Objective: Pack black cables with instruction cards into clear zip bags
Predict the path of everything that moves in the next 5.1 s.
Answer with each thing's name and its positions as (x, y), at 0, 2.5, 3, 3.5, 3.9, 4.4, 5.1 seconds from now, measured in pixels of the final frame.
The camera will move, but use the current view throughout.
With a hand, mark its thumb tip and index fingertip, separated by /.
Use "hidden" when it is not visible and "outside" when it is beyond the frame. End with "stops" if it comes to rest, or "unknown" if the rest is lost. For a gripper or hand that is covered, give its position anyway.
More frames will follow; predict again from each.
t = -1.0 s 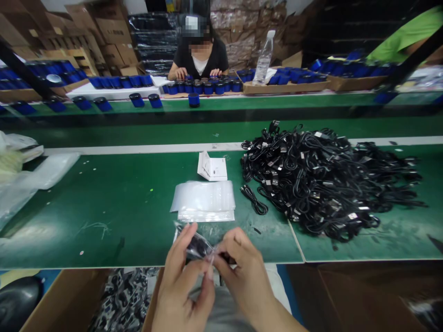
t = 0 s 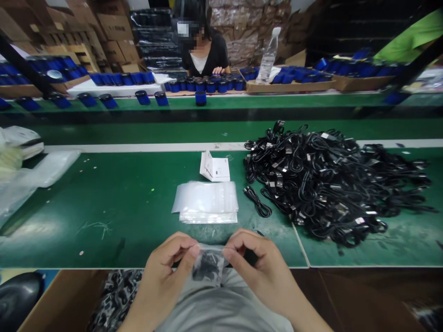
clear zip bag: hidden hidden hidden hidden (204, 202) (194, 230) (204, 243)

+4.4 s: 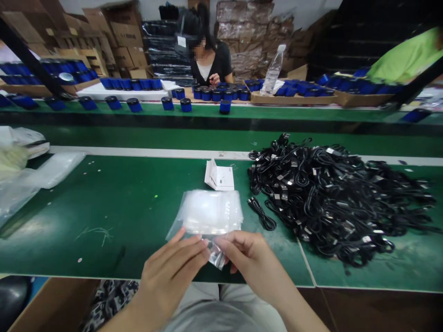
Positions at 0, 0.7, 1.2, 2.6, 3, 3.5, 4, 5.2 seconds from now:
clear zip bag: (199, 242) (208, 256) (212, 255) (174, 268) (185, 259) (191, 253) (189, 253) (175, 239)
folded instruction card: hidden hidden hidden hidden hidden (214, 174) (214, 297) (195, 317)
left hand: (196, 260)/(209, 254) (205, 286)/(214, 275) (206, 277)/(214, 267) unknown
right hand: (219, 241)/(220, 263) (206, 278)/(225, 290) (213, 275)/(214, 291) (208, 300)/(189, 300) (220, 238)/(222, 256) (211, 162)/(212, 165) (219, 271)/(234, 297) outside/(195, 286)

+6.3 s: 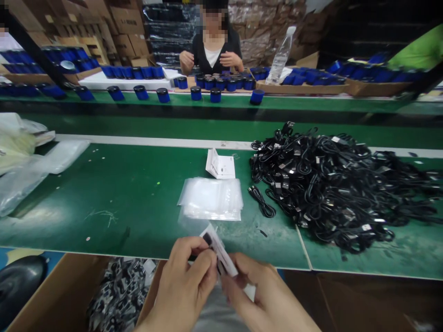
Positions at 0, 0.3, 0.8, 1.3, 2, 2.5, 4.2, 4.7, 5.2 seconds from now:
clear zip bag: (198, 232) (196, 242) (196, 236) (193, 234) (205, 250) (211, 269) hidden hidden hidden
folded instruction card: (223, 258) (194, 239) (191, 233) (188, 230) (198, 246) (209, 274) hidden hidden hidden
coiled black cable: (262, 201) (262, 201) (265, 199) (230, 248) (212, 253) (210, 268) hidden hidden hidden
clear zip bag: hidden hidden hidden hidden hidden hidden (210, 202) (186, 227) (190, 236)
left hand: (206, 258)/(214, 261) (206, 268)/(215, 273) (207, 246)/(212, 255) (206, 246)/(211, 251) (213, 273)/(222, 274) (210, 252)/(212, 252) unknown
right hand: (230, 276)/(225, 290) (219, 247)/(217, 245) (262, 205)/(257, 185) (237, 248)/(242, 243) (223, 256)/(219, 256) (230, 256)/(228, 264) (220, 209)/(212, 208) (217, 241)/(217, 216) (210, 245)/(218, 258)

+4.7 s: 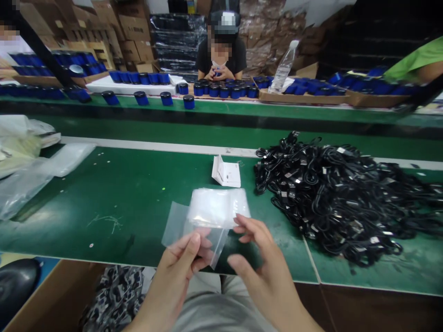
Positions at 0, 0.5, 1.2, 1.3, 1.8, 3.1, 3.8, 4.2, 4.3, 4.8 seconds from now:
clear zip bag: (194, 236) (198, 245) (202, 244) (202, 245) (199, 243) (189, 246) stops
left hand: (203, 233)/(209, 231) (206, 276)/(210, 261) (214, 271)/(216, 287) (211, 270)/(212, 289) (211, 267)/(209, 281) (189, 256)/(185, 273) stops
right hand: (226, 252)/(226, 225) (218, 255)/(226, 269) (210, 272)/(220, 282) (210, 273)/(217, 283) (218, 266)/(217, 281) (223, 152)/(223, 155) (224, 155)/(224, 157) (209, 165)/(216, 166) stops

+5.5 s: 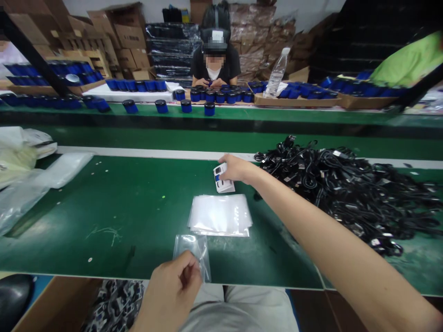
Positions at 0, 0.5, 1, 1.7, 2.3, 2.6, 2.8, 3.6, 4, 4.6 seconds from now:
clear zip bag: (192, 255) (192, 253) (194, 252) (195, 251) (195, 252) (197, 252) (199, 251) (199, 253) (212, 255) (216, 259)
folded instruction card: hidden hidden hidden hidden (233, 179) (229, 180) (232, 181) (220, 324) (255, 299) (250, 279)
left hand: (193, 267)/(190, 284) (193, 264)/(192, 283) (194, 259)/(193, 277) (197, 259)/(196, 278) (195, 262)/(194, 280) (198, 260)/(197, 277) (201, 260)/(199, 277) (200, 259)/(201, 277) (225, 269)/(226, 288) (238, 294)/(246, 301)
right hand: (215, 171)/(215, 168) (222, 189)/(217, 182) (207, 176)/(210, 176) (210, 166)/(218, 168) (226, 163)/(231, 171) (229, 173)/(230, 181) (229, 174)/(229, 180) outside/(217, 302) (262, 307)/(259, 329) (260, 299)/(255, 309)

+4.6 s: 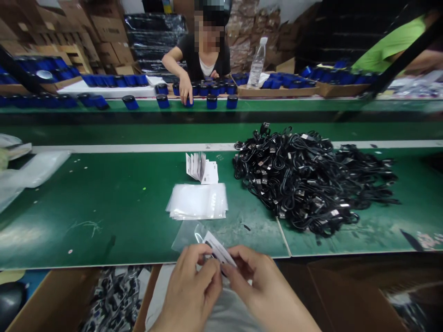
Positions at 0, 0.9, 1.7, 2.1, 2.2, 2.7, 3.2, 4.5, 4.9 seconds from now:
clear zip bag: (192, 240) (183, 238) (184, 236) (184, 234) (184, 235) (184, 238) (187, 238) (199, 262) (195, 257)
folded instruction card: (220, 253) (177, 234) (178, 233) (179, 230) (179, 231) (179, 235) (184, 238) (192, 265) (189, 261)
coiled black cable: hidden (247, 167) (265, 176) (204, 249) (207, 256) (193, 243) (190, 242) (197, 254) (195, 248)
left hand: (210, 267)/(218, 272) (196, 246)/(199, 258) (197, 244)/(200, 255) (192, 251)/(198, 255) (190, 254)/(196, 261) (188, 261)/(196, 270) (192, 261)/(200, 268) (183, 256)/(187, 243) (185, 253)/(175, 225)
right hand: (227, 268)/(223, 277) (246, 171)/(242, 175) (261, 168)/(250, 169) (209, 254)/(196, 255) (210, 277)/(192, 259) (209, 251)/(194, 245) (214, 250)/(203, 248) (213, 251)/(225, 271) (218, 248)/(222, 245)

